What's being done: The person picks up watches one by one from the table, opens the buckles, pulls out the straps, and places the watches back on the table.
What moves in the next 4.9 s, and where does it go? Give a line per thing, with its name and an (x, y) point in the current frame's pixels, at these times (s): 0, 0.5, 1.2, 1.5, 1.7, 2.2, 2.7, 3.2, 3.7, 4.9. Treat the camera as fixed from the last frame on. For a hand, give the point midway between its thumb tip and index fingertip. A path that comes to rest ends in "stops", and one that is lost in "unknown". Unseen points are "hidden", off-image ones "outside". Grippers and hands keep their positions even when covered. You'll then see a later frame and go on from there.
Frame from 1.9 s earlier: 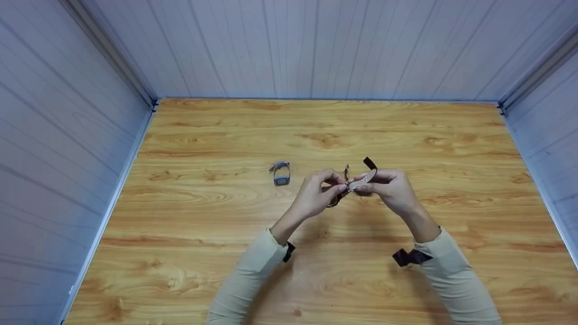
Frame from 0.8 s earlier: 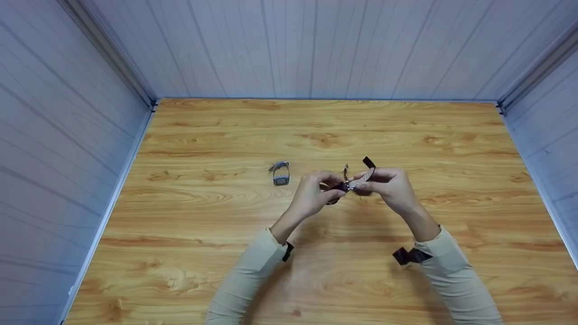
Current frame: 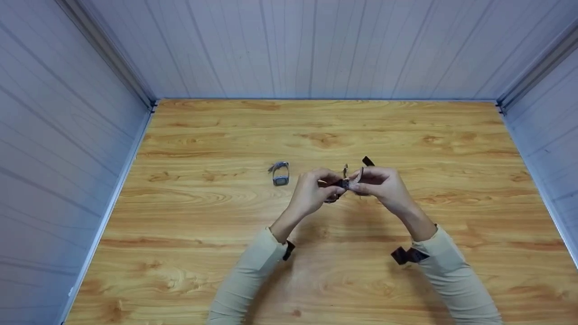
dark brown leather-strap watch: (342, 186) (339, 189) (334, 192) (330, 193) (331, 192) (330, 193) (330, 192) (331, 194) (325, 192) (318, 192)
left hand: (341, 182) (341, 182) (342, 180) (341, 180) (339, 180) (337, 175) (328, 172) (324, 171) (317, 171) (309, 172)
right hand: (348, 181) (347, 181) (344, 179) (345, 179) (345, 179) (348, 181) (355, 177) (351, 174) (340, 174) (330, 171)

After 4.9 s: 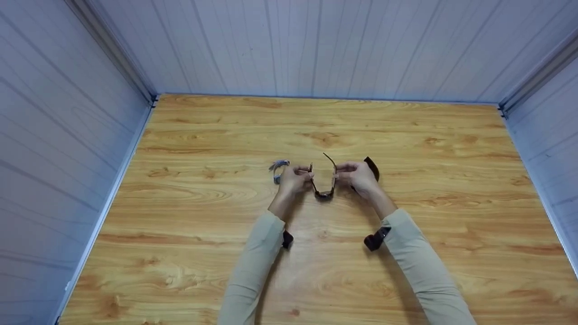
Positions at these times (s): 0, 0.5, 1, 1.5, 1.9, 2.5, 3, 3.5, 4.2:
left hand: (310, 171) (308, 169) (303, 169) (300, 166) (281, 165) (268, 169) stops
right hand: (331, 171) (332, 169) (334, 167) (346, 161) (347, 160) (333, 166) (314, 169) (303, 174) (294, 176)

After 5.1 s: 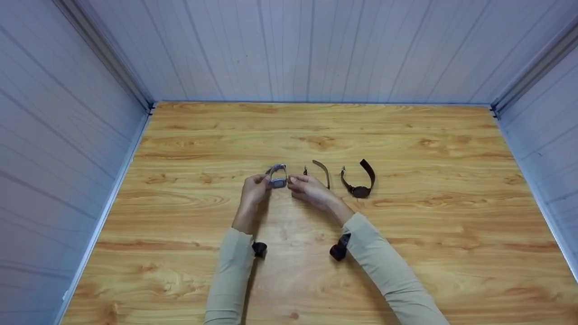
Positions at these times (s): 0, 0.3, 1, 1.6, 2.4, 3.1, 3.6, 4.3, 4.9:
light blue strap watch: (278, 179) (278, 179) (282, 179) (294, 177) (311, 178) (328, 180) (334, 181) stops
left hand: (267, 176) (268, 176) (272, 180) (284, 180) (300, 181) (316, 182) (322, 183) (322, 180) (327, 177)
right hand: (288, 177) (288, 177) (294, 177) (307, 175) (326, 177) (342, 178) stops

